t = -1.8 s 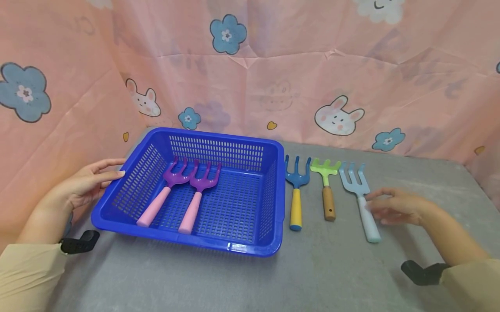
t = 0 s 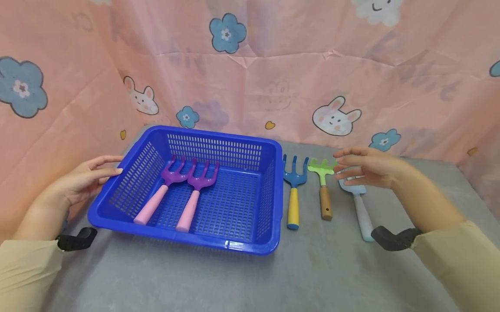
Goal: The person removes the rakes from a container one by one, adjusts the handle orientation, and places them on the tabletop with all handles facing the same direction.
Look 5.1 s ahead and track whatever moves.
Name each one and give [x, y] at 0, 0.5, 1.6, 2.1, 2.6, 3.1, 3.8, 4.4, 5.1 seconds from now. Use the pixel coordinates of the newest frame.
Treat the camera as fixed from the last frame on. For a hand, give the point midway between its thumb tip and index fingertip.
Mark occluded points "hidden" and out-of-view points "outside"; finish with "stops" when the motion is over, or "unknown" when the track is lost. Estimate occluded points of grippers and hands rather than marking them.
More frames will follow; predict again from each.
right hand: [341, 158] [325, 143] [273, 131] [252, 134] [233, 141] [216, 151] [198, 162] [200, 181] [204, 200]

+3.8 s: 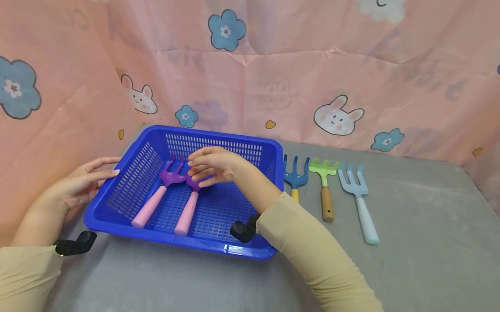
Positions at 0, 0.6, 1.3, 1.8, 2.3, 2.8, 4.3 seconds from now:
purple hand rake with pink handle: [194, 195] [194, 195] [194, 195] [194, 196] [192, 193] [187, 184] [194, 165]
right hand: [197, 162] [199, 182] [203, 201] [199, 202] [197, 199] [194, 192] [199, 170]

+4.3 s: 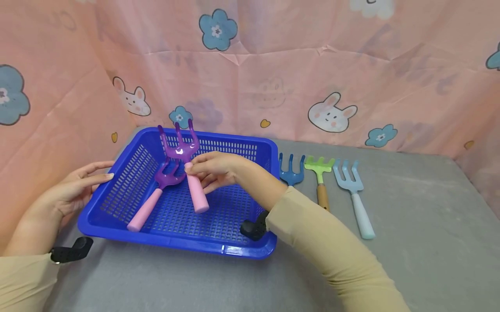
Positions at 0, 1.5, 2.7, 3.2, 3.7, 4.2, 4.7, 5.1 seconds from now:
purple hand rake with pink handle: [189, 166] [202, 159] [211, 153] [220, 152] [229, 151] [238, 149] [246, 149] [252, 148]
right hand: [194, 171] [207, 164] [217, 159] [225, 158] [234, 156] [243, 155] [250, 154] [258, 155]

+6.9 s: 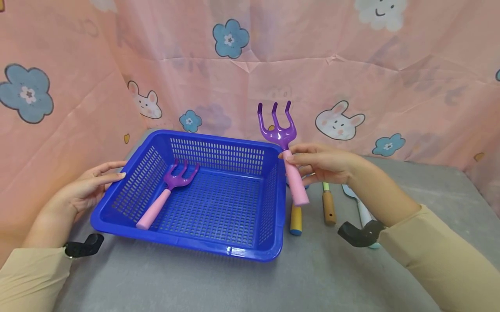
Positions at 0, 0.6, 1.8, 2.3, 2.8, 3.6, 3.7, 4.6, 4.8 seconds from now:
purple hand rake with pink handle: [287, 154] [293, 156] [306, 155] [317, 157] [328, 159] [348, 166] [351, 168] [371, 174] [376, 175]
right hand: [289, 158] [295, 159] [307, 159] [319, 161] [331, 162] [351, 169] [353, 170] [374, 175] [379, 176]

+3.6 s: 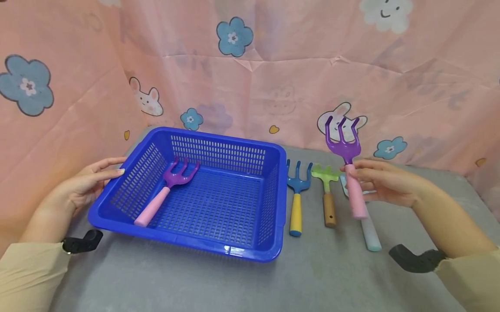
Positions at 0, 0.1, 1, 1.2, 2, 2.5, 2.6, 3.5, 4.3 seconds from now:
purple hand rake with pink handle: [350, 167] [353, 169] [373, 176] [378, 177] [391, 184] [394, 188] [393, 189] [397, 195] [397, 204]
right hand: [353, 170] [355, 171] [376, 177] [381, 179] [393, 186] [393, 190] [393, 190] [397, 196] [397, 206]

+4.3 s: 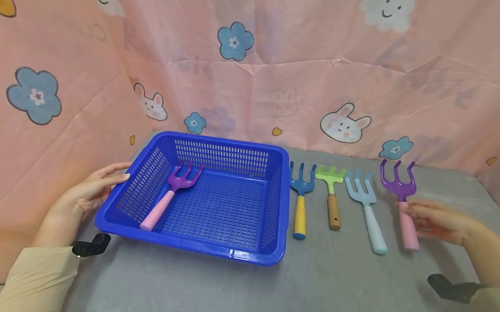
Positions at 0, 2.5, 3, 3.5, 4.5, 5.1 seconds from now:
purple hand rake with pink handle: [403, 205] hidden [404, 215] stops

